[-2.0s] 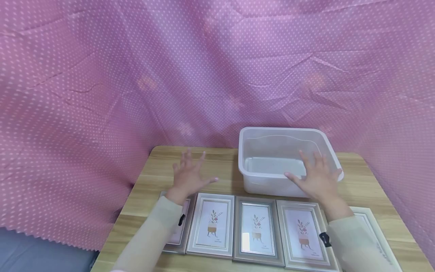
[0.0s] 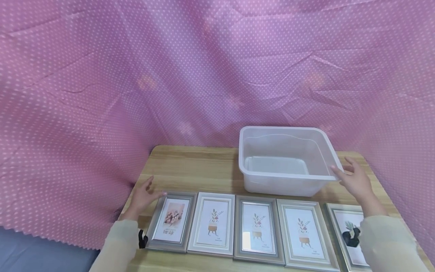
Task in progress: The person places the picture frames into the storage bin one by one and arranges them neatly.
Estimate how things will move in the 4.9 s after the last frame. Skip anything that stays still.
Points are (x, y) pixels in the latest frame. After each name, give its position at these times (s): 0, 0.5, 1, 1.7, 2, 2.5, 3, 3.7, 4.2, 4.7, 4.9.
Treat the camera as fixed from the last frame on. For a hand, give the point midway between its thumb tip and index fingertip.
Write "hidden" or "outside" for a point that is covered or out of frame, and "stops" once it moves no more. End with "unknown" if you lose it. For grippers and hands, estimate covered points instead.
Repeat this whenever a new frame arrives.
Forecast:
gray picture frame with pink flower photo: (171, 221) (171, 221) (171, 221) (172, 220) (172, 220) (170, 219) (164, 212) (161, 200) (165, 189) (172, 162) (175, 153)
left hand: (156, 184) (157, 191) (158, 193) (160, 195) (160, 195) (158, 192) (153, 182) (153, 168) (154, 158) (155, 144) (157, 140)

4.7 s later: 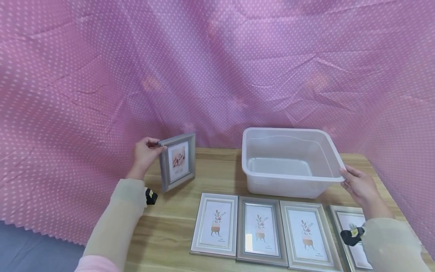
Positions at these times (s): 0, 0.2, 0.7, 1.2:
gray picture frame with pink flower photo: (178, 162) (181, 153) (189, 137) (201, 120)
left hand: (160, 145) (162, 141) (168, 131) (181, 119)

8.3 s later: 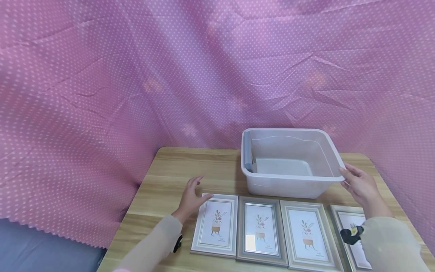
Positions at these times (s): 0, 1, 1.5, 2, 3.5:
white picture frame with plant print: (215, 224) (215, 224) (216, 225) (215, 225) (210, 205)
left hand: (206, 184) (200, 199) (201, 200) (201, 199) (197, 173)

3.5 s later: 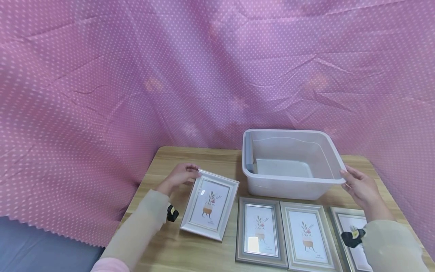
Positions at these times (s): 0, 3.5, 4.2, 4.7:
white picture frame with plant print: (210, 205) (266, 143) (266, 149) (261, 150)
left hand: (198, 172) (251, 148) (257, 159) (256, 161)

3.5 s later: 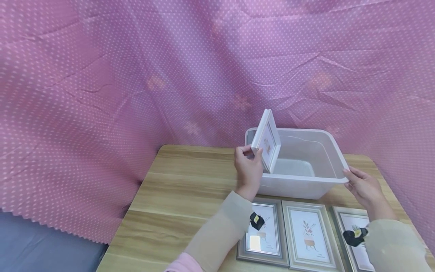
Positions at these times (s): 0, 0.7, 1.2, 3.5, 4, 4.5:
white picture frame with plant print: (268, 142) (267, 148) (263, 149) (258, 149) stops
left hand: (253, 147) (258, 158) (258, 160) (256, 160) (251, 159) (243, 167)

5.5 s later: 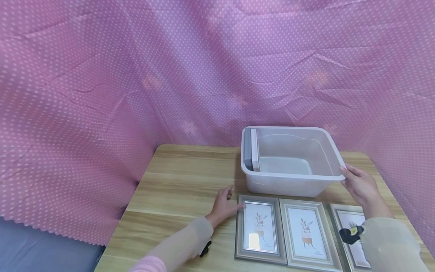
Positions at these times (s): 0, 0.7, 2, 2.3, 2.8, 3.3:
silver-gray picture frame with plant print: (260, 228) (259, 229) (247, 223) (245, 221) stops
left hand: (235, 194) (239, 199) (232, 190) (231, 187) stops

